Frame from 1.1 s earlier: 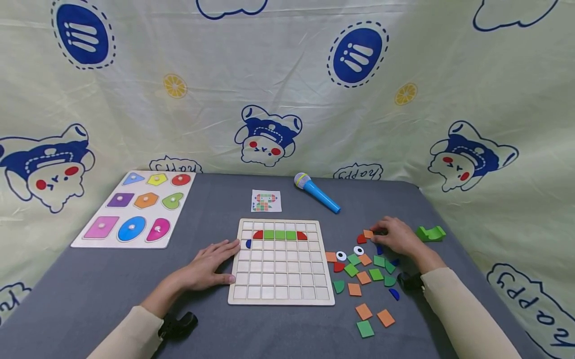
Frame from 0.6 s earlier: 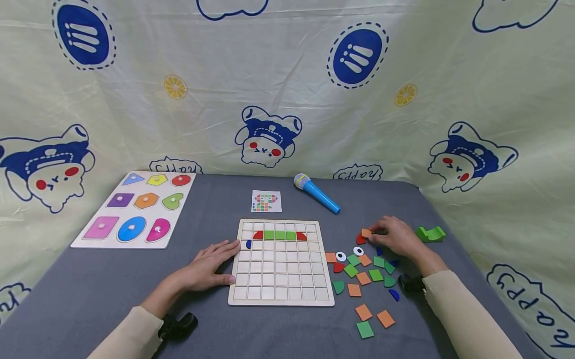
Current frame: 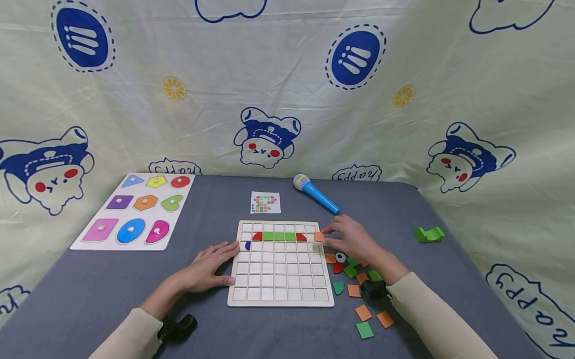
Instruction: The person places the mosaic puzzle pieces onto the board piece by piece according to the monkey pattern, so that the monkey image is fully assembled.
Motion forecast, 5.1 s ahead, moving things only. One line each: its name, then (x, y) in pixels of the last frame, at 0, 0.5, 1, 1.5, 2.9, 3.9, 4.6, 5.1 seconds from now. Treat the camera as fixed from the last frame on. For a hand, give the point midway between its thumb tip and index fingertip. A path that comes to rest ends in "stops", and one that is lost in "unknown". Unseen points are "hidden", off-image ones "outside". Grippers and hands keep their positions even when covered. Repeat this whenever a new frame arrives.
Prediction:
orange square tile: (319, 236) (276, 241) (257, 244) stops
round white eye tile: (341, 257) (341, 257) (341, 257) (341, 257) hidden (340, 257) (339, 253) (312, 251)
right hand: (332, 237) (289, 241) (272, 243) (270, 245) (331, 244) (348, 254) (347, 254) (321, 251)

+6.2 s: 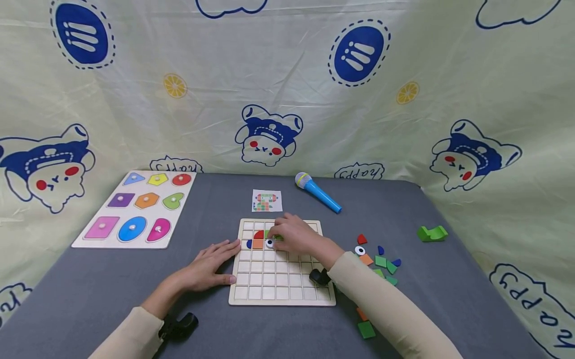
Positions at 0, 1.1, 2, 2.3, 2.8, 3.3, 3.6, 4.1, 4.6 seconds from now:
round white eye tile: (360, 250) (360, 250) hidden hidden (359, 250) (359, 250) (356, 247) (351, 245) (340, 244)
right hand: (281, 242) (289, 240) (353, 237) (361, 243) (366, 247) (369, 247) (366, 244) (359, 244) (349, 244)

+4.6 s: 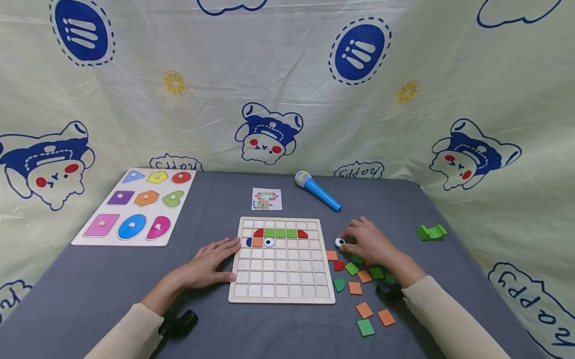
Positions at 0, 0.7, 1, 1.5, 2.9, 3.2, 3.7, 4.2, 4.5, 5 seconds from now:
round white eye tile: (340, 242) (298, 243) (293, 242) stops
orange square tile: (332, 255) (332, 255) (332, 255) (332, 255) (332, 255) (331, 255) (331, 255) (327, 250) (316, 246) (305, 242)
right hand: (349, 243) (308, 243) (304, 241) (302, 243) (341, 251) (338, 256) (341, 257) (337, 251) (326, 247) (315, 242)

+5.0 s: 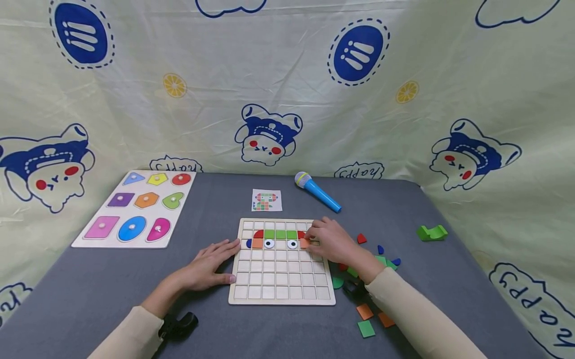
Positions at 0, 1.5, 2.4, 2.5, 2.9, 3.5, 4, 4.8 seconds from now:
blue semicircle tile: (381, 249) hidden (381, 247) (381, 248) (380, 248) (355, 245) (322, 244) (313, 244)
right hand: (315, 243) (359, 239) (388, 247) (388, 248) (387, 248) (363, 246) (330, 244) (320, 245)

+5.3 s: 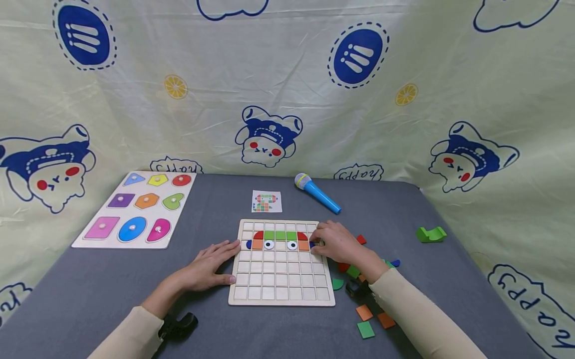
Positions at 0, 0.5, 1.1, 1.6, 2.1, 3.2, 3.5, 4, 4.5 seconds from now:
red quarter-circle tile: (343, 267) (343, 267) (343, 267) (343, 267) (344, 267) (342, 261) (319, 257) (269, 254) (257, 253)
right hand: (320, 246) (328, 240) (357, 244) (371, 258) (353, 269) (351, 262) (329, 258) (283, 254) (270, 254)

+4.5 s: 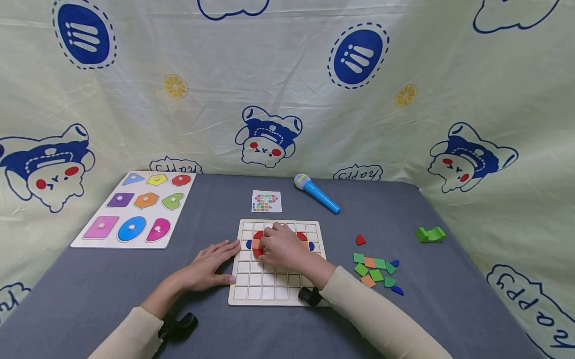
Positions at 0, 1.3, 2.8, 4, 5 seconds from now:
light green square tile: (361, 269) (361, 269) hidden (357, 270) (301, 256)
right hand: (270, 254) (269, 255) (356, 261) (366, 271) (312, 255)

